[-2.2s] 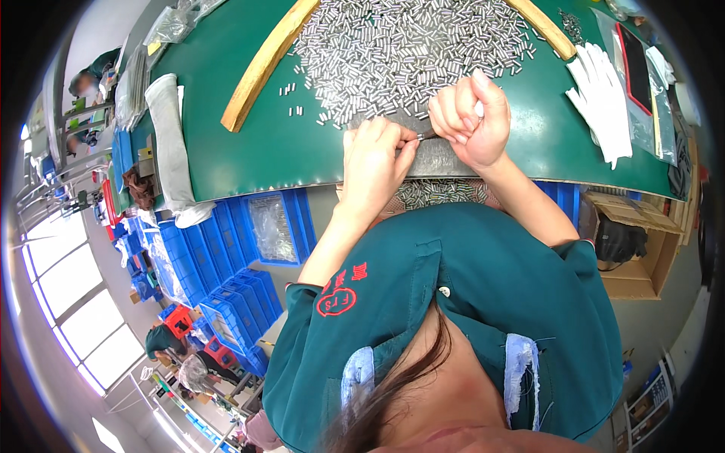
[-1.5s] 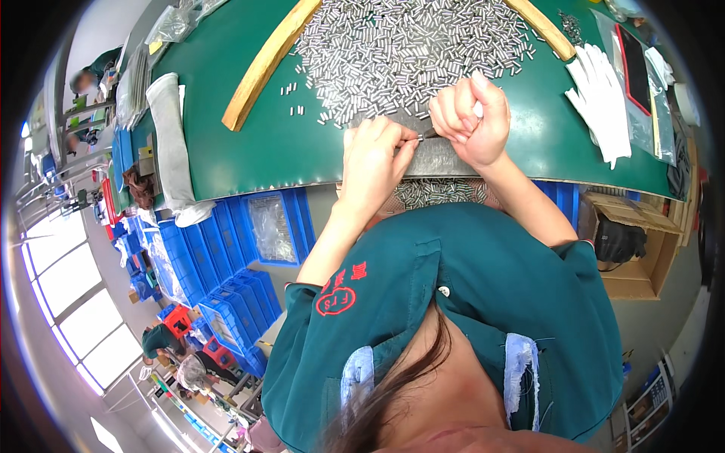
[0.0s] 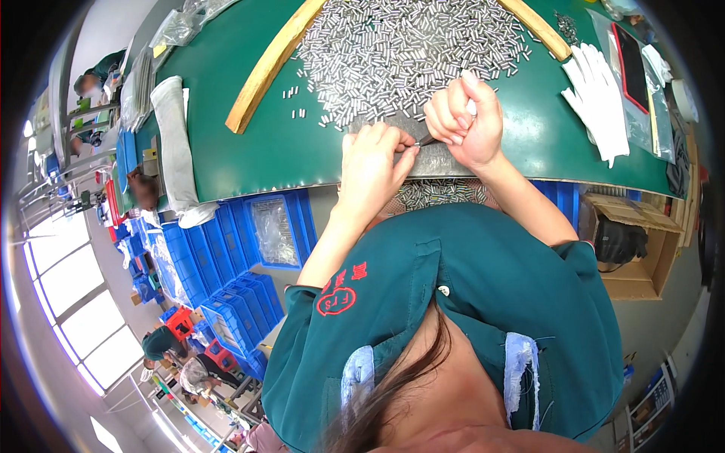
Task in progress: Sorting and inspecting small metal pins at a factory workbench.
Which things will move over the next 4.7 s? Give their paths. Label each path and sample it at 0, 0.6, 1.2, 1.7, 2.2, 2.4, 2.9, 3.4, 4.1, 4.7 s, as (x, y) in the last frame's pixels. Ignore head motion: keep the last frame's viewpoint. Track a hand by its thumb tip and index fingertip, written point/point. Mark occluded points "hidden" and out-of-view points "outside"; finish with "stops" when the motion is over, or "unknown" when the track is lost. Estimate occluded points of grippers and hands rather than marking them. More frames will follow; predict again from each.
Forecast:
small metal pin: hidden hidden (394, 117) (405, 126) (413, 132) (416, 137) (418, 138) (418, 138) (418, 143) hidden
left hand: (414, 151)/(406, 148) (415, 162)/(409, 159) (390, 123)/(388, 115) (400, 130)/(400, 123) (407, 136)/(404, 129) (411, 144)/(406, 141) (414, 145)/(405, 142) (411, 144)/(412, 137) (414, 151)/(409, 144) (414, 151)/(407, 148)
right hand: (470, 70)/(472, 123) (464, 75)/(468, 128) (467, 74)/(471, 125) (470, 73)/(472, 124) (474, 71)/(475, 122) (471, 72)/(473, 122) (455, 86)/(458, 134) (477, 64)/(477, 114) (471, 69)/(473, 120) (446, 97)/(452, 141)

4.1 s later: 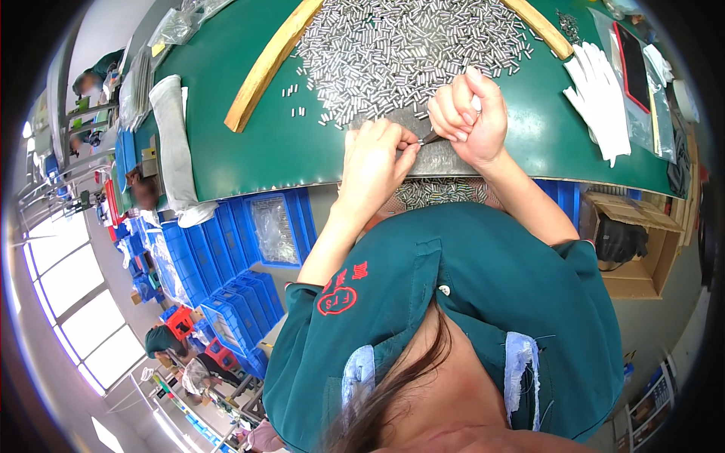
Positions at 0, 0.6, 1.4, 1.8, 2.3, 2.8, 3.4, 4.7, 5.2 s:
left hand: (415, 149)/(410, 143) (415, 149)/(408, 146) (391, 116)/(388, 109) (414, 143)/(415, 135) (413, 145)/(417, 140) (423, 148)/(408, 141) (418, 151)/(412, 143) stops
right hand: (474, 68)/(476, 119) (449, 96)/(454, 140) (478, 71)/(479, 117) (479, 68)/(480, 118) unknown

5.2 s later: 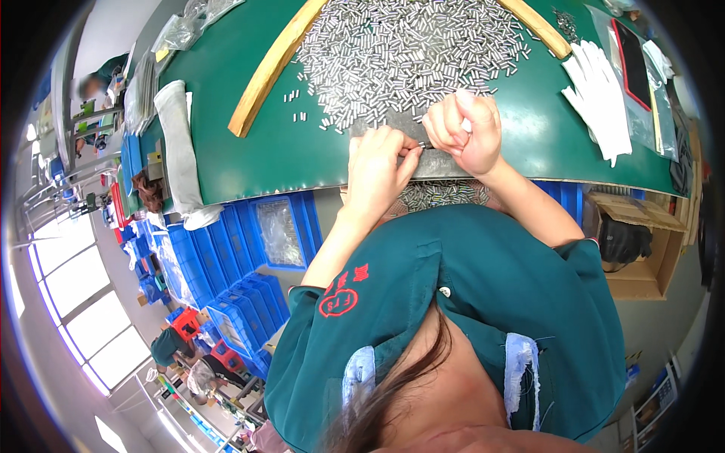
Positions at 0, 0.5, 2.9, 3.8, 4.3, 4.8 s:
left hand: (417, 153)/(411, 152) (375, 143)/(371, 139) (411, 144)/(407, 135) (415, 147)/(411, 144) (415, 147)/(412, 142) (413, 150)/(418, 142)
right hand: (467, 87)/(469, 138) (481, 71)/(480, 118) unknown

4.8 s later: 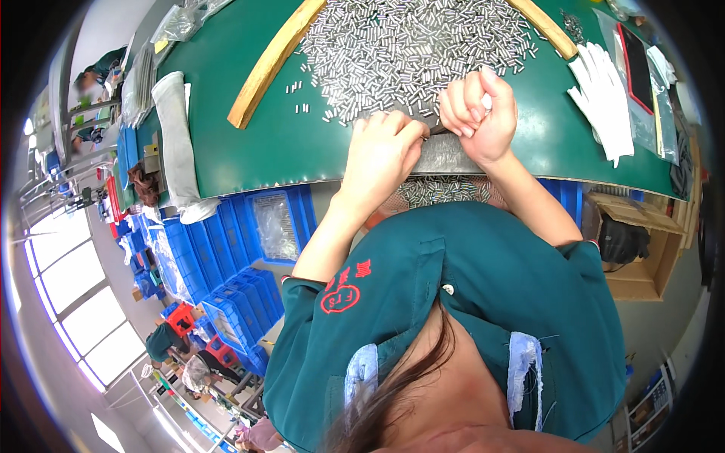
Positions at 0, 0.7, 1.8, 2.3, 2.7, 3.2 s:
small metal deburring knife: (439, 129) (438, 137) (422, 392) (441, 387) (444, 387) (590, 371)
left hand: (417, 144)/(422, 136) (416, 146)/(415, 140) (397, 202)/(396, 195) (386, 197)/(385, 189) (378, 192)/(377, 183) (270, 206)/(262, 192)

